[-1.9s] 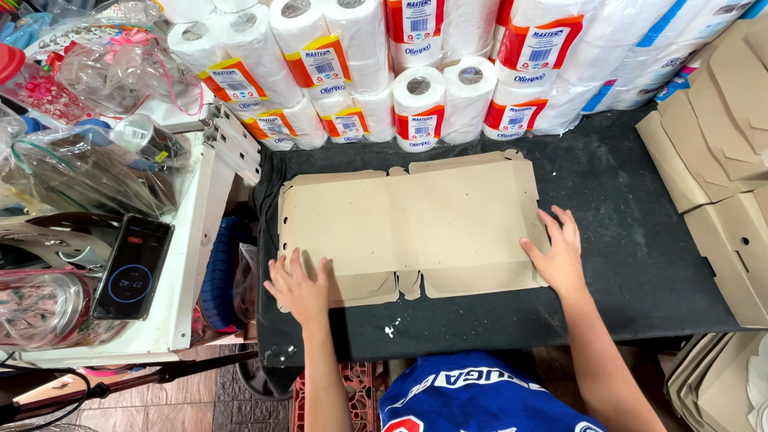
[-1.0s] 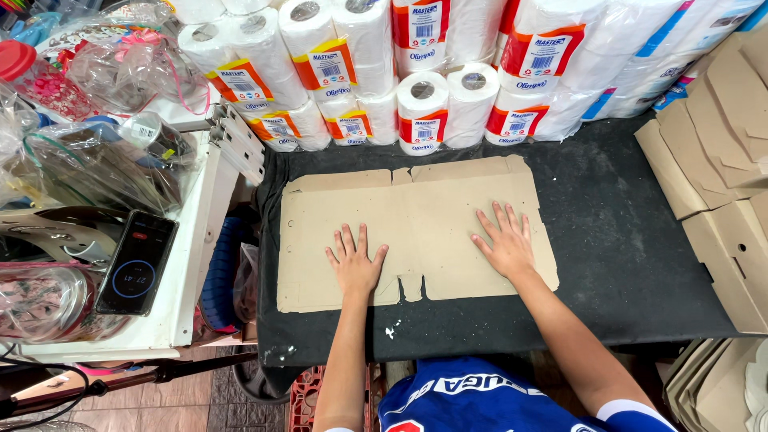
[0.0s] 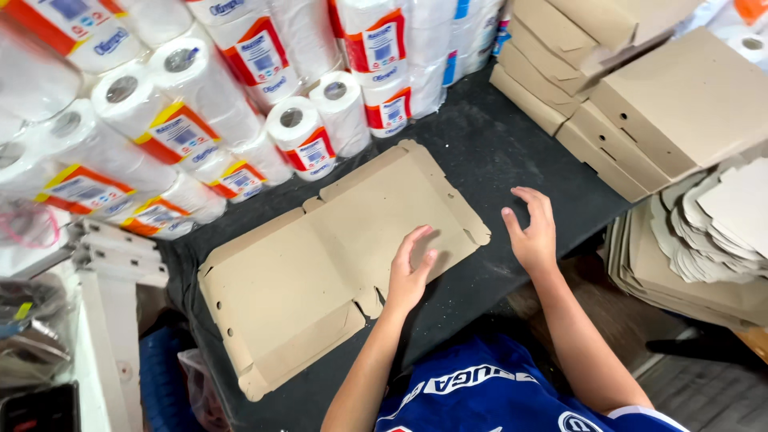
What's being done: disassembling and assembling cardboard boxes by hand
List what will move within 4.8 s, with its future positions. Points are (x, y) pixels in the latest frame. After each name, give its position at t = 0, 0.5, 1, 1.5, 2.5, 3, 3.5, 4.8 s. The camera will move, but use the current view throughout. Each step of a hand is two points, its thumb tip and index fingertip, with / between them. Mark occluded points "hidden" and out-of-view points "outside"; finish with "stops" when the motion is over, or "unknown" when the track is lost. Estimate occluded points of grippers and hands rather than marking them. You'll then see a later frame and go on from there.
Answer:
folded cardboard pizza box: (684, 102) (684, 102) (684, 102) (690, 102) (648, 177) (515, 176) (428, 201) (439, 199)
left hand: (435, 248)/(426, 224) (521, 218)/(520, 199) (604, 157)/(601, 142) (609, 100)/(587, 79) (574, 174)/(565, 155) (466, 202)/(437, 179) (396, 240)/(367, 232) (394, 251)/(371, 221)
right hand: (504, 209)/(512, 191) (584, 207)/(595, 192) (716, 176)/(735, 172) (747, 156)/(749, 159) (696, 234)/(715, 196) (572, 209)/(578, 170) (491, 201)/(483, 172) (478, 164)/(467, 165)

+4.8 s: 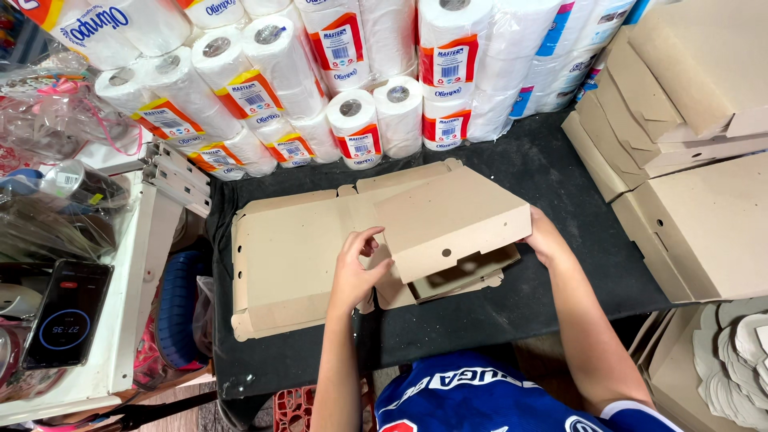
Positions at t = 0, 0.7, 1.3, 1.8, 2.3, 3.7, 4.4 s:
folded cardboard pizza box: (454, 228) (447, 222) (408, 206) (402, 207) (401, 211) (412, 224) (414, 240)
left hand: (392, 261)/(381, 226) (404, 230)/(384, 215) (323, 231)/(326, 234) (322, 251)/(299, 249) (469, 263)/(467, 251) (446, 261)/(453, 263) (439, 238)/(446, 237)
right hand: (509, 207)/(500, 204) (502, 205)/(498, 190) (500, 220)/(501, 211) (489, 224)/(486, 202) (479, 229)/(477, 202) (466, 227)/(466, 228) (514, 215)/(509, 225)

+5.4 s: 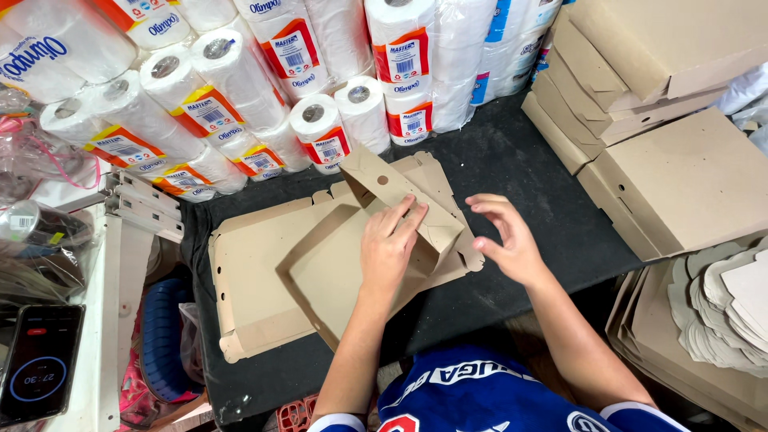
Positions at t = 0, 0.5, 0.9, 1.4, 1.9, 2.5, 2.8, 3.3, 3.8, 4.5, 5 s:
folded cardboard pizza box: (372, 246) (377, 256) (376, 258) (375, 253) (343, 265) (352, 271) stops
left hand: (410, 220)/(427, 207) (422, 216)/(427, 209) (423, 215)/(425, 215) (434, 201)/(422, 194) (439, 182)/(428, 177) (445, 210)/(440, 207) (445, 210)/(443, 205) (447, 211)/(447, 210) stops
right hand: (471, 233)/(474, 202) (445, 233)/(445, 215) (440, 229)/(445, 213) (449, 209)/(447, 190) (453, 184)/(443, 172) (451, 213)/(450, 207) (452, 208)/(452, 206) (454, 206)/(453, 203) (452, 205)/(451, 202) (452, 205)/(450, 202) (456, 198)/(454, 196)

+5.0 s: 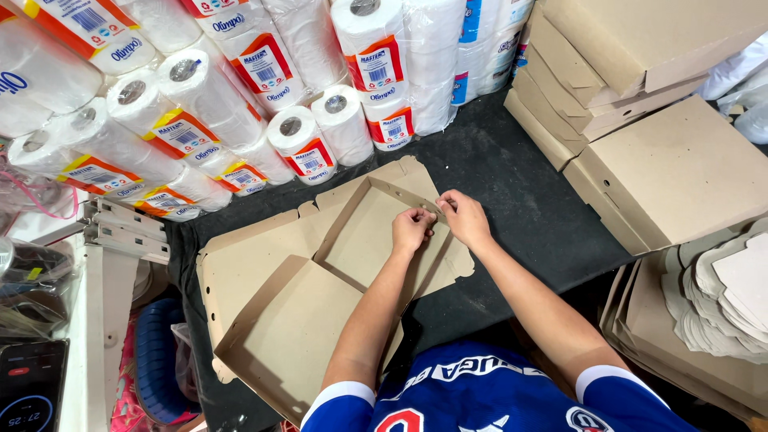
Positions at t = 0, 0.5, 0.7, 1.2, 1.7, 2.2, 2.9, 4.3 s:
folded cardboard pizza box: (344, 281) (346, 281) (347, 280) (350, 281) (352, 285) (352, 286) (352, 285) (337, 297)
left hand: (432, 218)/(433, 218) (434, 214)/(434, 214) (437, 215)/(437, 215) (440, 215)/(440, 215) (440, 212)/(441, 211) (439, 212)/(437, 209) (444, 199)/(426, 201) (396, 202)/(393, 204)
right hand: (441, 203)/(439, 201) (440, 211)/(438, 209) (442, 210)/(441, 207) (445, 208)/(444, 205) (445, 208)/(444, 206) (444, 210)/(443, 205) (456, 223)/(456, 202) (464, 246)/(471, 250)

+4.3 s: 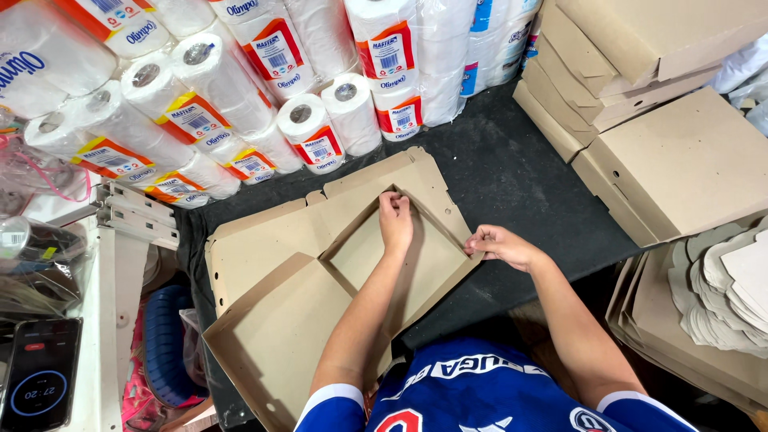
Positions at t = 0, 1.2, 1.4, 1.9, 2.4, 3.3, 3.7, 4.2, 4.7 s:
left hand: (403, 195)/(400, 197) (423, 216)/(418, 210) (424, 215)/(419, 213) (409, 216)/(408, 207) (406, 207)/(402, 205) (423, 218)/(413, 205) (424, 218)/(419, 211) (424, 222)/(418, 221) (420, 221)/(416, 220)
right hand: (470, 240)/(477, 244) (421, 207)/(422, 207) (422, 206)/(423, 206) (421, 208)/(413, 206) (412, 207)/(408, 201) (418, 209)/(419, 206) (421, 206)/(422, 207) (422, 206)/(424, 206) (421, 206)/(416, 205)

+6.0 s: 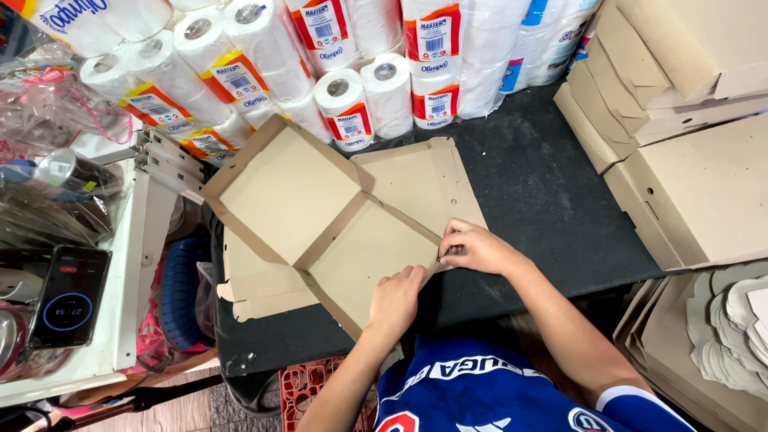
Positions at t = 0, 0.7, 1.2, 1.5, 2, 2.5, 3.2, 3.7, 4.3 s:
folded cardboard pizza box: (330, 230) (316, 209) (319, 209) (318, 209) (318, 211) (320, 216) (339, 224) (377, 211) (375, 211)
left hand: (408, 290)/(419, 282) (397, 273)/(393, 280) (399, 269)/(394, 274) (397, 268)/(396, 272) (402, 270)/(404, 268) (399, 251)/(396, 251) (378, 260)/(382, 236) (396, 266)/(399, 258) (393, 263)/(394, 260)
right hand: (444, 262)/(442, 259) (407, 272)/(411, 272) (409, 270)/(409, 269) (409, 272)/(411, 272) (429, 260)/(427, 260) (434, 275)/(429, 275) (401, 275)/(389, 267) (416, 259)/(406, 247) (411, 252)/(407, 246)

